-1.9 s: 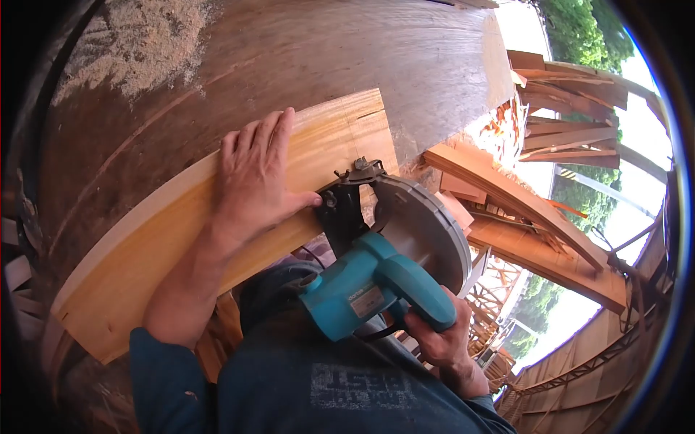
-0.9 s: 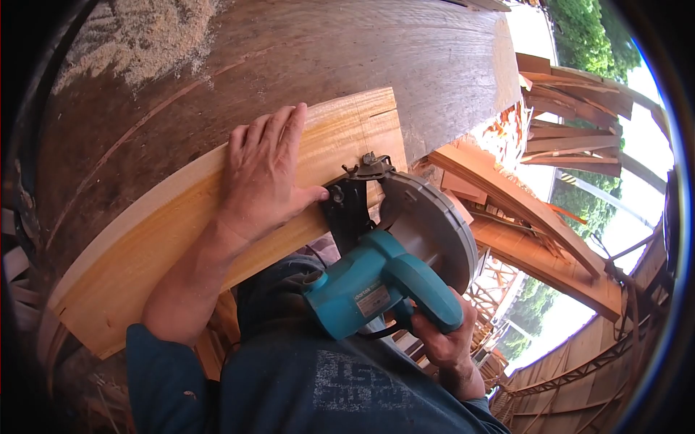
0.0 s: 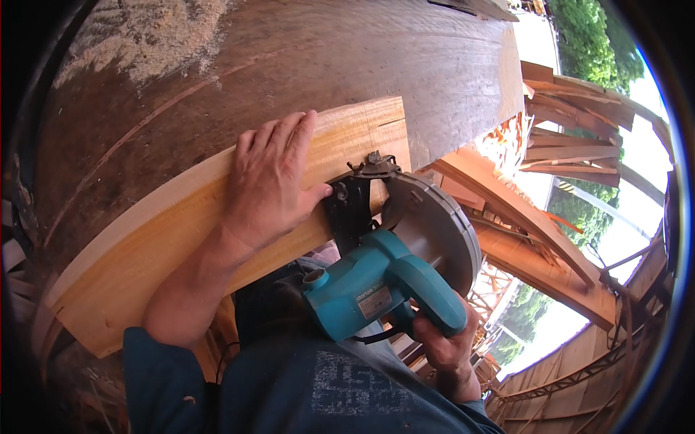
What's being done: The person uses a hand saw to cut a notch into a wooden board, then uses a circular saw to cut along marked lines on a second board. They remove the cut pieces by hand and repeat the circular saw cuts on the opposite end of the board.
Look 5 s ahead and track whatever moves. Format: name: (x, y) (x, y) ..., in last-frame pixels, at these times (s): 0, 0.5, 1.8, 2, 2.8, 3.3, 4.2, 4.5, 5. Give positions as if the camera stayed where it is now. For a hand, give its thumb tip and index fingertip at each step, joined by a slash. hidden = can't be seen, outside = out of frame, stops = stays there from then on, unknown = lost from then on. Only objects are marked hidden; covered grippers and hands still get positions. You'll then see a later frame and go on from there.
teal circular saw: (393, 258) (394, 250) (394, 217) (394, 210) (390, 184) (389, 173) (460, 115) (482, 85) (477, 81)
left hand: (319, 186)/(311, 111) (316, 176)/(309, 112) (304, 129)/(302, 113) (301, 125)/(299, 110) (281, 115)/(284, 88) (274, 106)/(278, 88) (234, 71)/(264, 78) (291, 106)/(284, 109) (391, 102)/(385, 79)
right hand: (411, 321)/(420, 302) (414, 316)/(421, 297) (418, 288)/(426, 267) (419, 280)/(426, 259) (419, 252)/(426, 230) (419, 243)/(426, 218) (538, 144)/(538, 137) (505, 96)/(511, 82) (483, 133)/(523, 118)

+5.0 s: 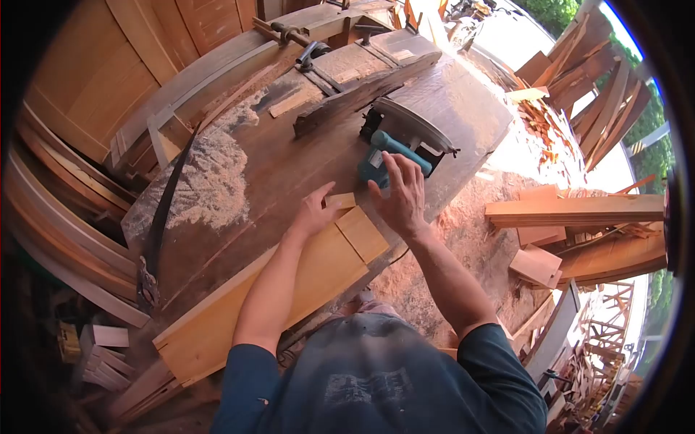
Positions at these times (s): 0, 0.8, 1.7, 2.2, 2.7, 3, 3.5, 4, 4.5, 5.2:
long pale wooden board: (277, 293) (277, 293) (262, 296) (215, 312) (223, 307) stops
hand saw with dark wooden handle: (159, 222) (159, 222) (159, 222) (159, 222) (159, 222) (156, 230) (136, 224) (293, 210) (389, 254) (390, 307)
flat rectangular wood offcut: (362, 233) (349, 312) hidden hidden hidden hidden hidden hidden hidden hidden
left hand: (332, 201)/(327, 190) (326, 313)/(341, 308) (151, 344)/(152, 339) (134, 378)/(142, 367) (125, 340)/(123, 337) (149, 293)/(137, 290) (111, 281)/(118, 278) (338, 374)/(335, 353) (430, 362)/(413, 343) (301, 230)/(288, 236)
right hand: (374, 186)/(385, 155) (363, 314)/(352, 303) (361, 237)/(373, 227) (343, 200)/(345, 199) (353, 221)/(350, 214) (345, 296)/(350, 303) (312, 333)/(317, 322) (372, 386)/(391, 357) (457, 362)/(465, 350) (449, 381)/(460, 363)

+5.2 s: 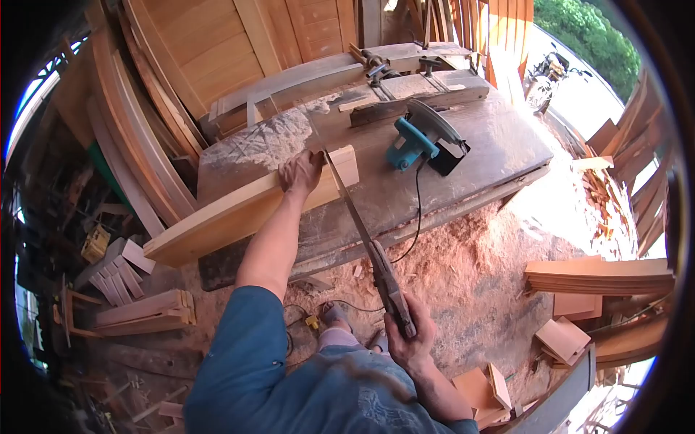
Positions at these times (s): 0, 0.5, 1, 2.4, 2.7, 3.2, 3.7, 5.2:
long pale wooden board: (250, 208) (250, 211) (250, 209) (248, 205) (252, 201) (250, 201) (251, 208) (261, 193)
hand saw with dark wooden handle: (361, 226) (361, 236) (354, 217) (334, 185) (378, 292) (359, 244) (321, 151) (354, 237)
left hand: (319, 155)/(312, 163) (322, 158)/(312, 165) (321, 156)/(312, 164) (331, 182)/(315, 156) (333, 179)/(321, 153) (332, 178)/(319, 150) (332, 179)/(322, 160) (326, 174)/(324, 149)
right hand: (386, 315)/(401, 291) (395, 335)/(408, 307) (389, 306)/(401, 282) (358, 276)/(376, 247) (409, 407)/(427, 378) (393, 353)/(409, 327) (346, 228)/(358, 211) (378, 334)/(398, 305)

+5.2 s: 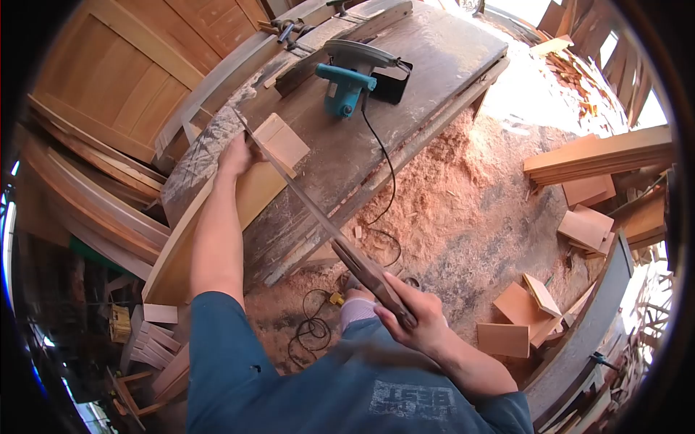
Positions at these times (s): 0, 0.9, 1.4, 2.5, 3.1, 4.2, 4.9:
long pale wooden board: (219, 206) (232, 214) (229, 210) (222, 206) (193, 264) (232, 252) (203, 264)
hand saw with dark wooden handle: (315, 212) (290, 175) (338, 234) (300, 177) (208, 139) (219, 189) (219, 189)
small wood block offcut: hidden hidden hidden (297, 133) (297, 133) (359, 32) hidden
left hand: (266, 157)/(255, 134) (274, 162)/(261, 145) (274, 164)/(259, 144) (276, 164)/(258, 146) (290, 268)/(273, 242) (321, 319)/(315, 328) (335, 275)/(350, 264)
right hand: (374, 314)/(385, 275) (332, 250)/(343, 221) (408, 344)/(420, 302) (361, 266)/(365, 234) (255, 182)/(255, 170) (392, 35)/(378, 33) (281, 279)/(259, 239)

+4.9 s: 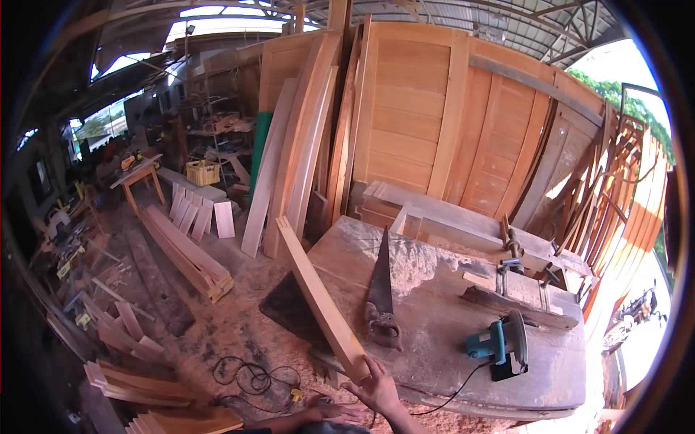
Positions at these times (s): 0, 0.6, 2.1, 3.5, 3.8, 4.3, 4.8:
teal circular saw: (500, 345) (500, 345) (500, 345) (501, 338) (502, 341) (498, 340) (442, 388)
long pale wooden board: (323, 304) (316, 320) (304, 315) (354, 324) (358, 329) stops
left hand: (346, 403)/(358, 409) (299, 413)/(308, 413) (230, 270)/(224, 275) (407, 327)/(399, 320) (409, 327)/(400, 320) (408, 323)/(398, 318) (407, 329)/(405, 316)
right hand: (352, 382)/(373, 356) (340, 391)/(340, 398) (385, 347)/(399, 342) (491, 338)/(501, 334) (492, 334)/(501, 329) (494, 330)/(498, 326) (443, 389)/(449, 387)

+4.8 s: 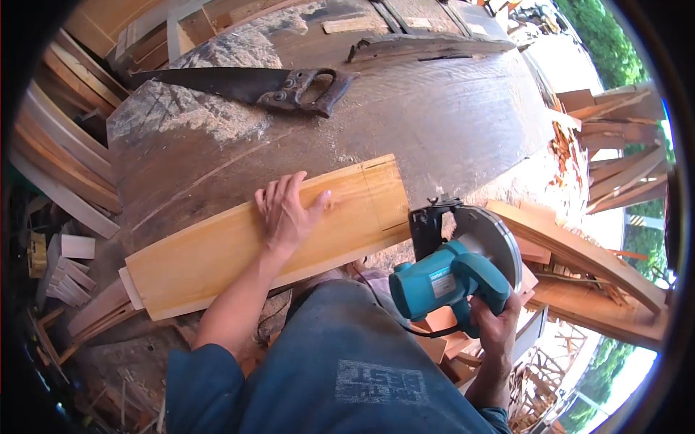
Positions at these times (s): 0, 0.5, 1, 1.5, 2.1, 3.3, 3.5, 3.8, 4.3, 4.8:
teal circular saw: (456, 264) (379, 294) (373, 282) (373, 278) (369, 276) (367, 265) (367, 262) (365, 257) (363, 247) (358, 232)
left hand: (327, 196)/(302, 175) (336, 244)/(314, 173) (331, 244)/(315, 173) (326, 237)/(315, 173) (326, 235)/(314, 173) (319, 223)/(306, 171) (318, 219)/(305, 171) (316, 213)/(305, 172) (314, 203)/(303, 175) (301, 187)/(299, 172)
right hand: (475, 297)/(477, 280) (379, 344)/(392, 321) (373, 333)/(386, 321) (372, 332)/(385, 320) (371, 329)/(383, 314) (370, 322)/(382, 303) (368, 319)/(381, 299) (367, 313)/(380, 293) (365, 305)/(378, 284) (360, 290)/(374, 268)

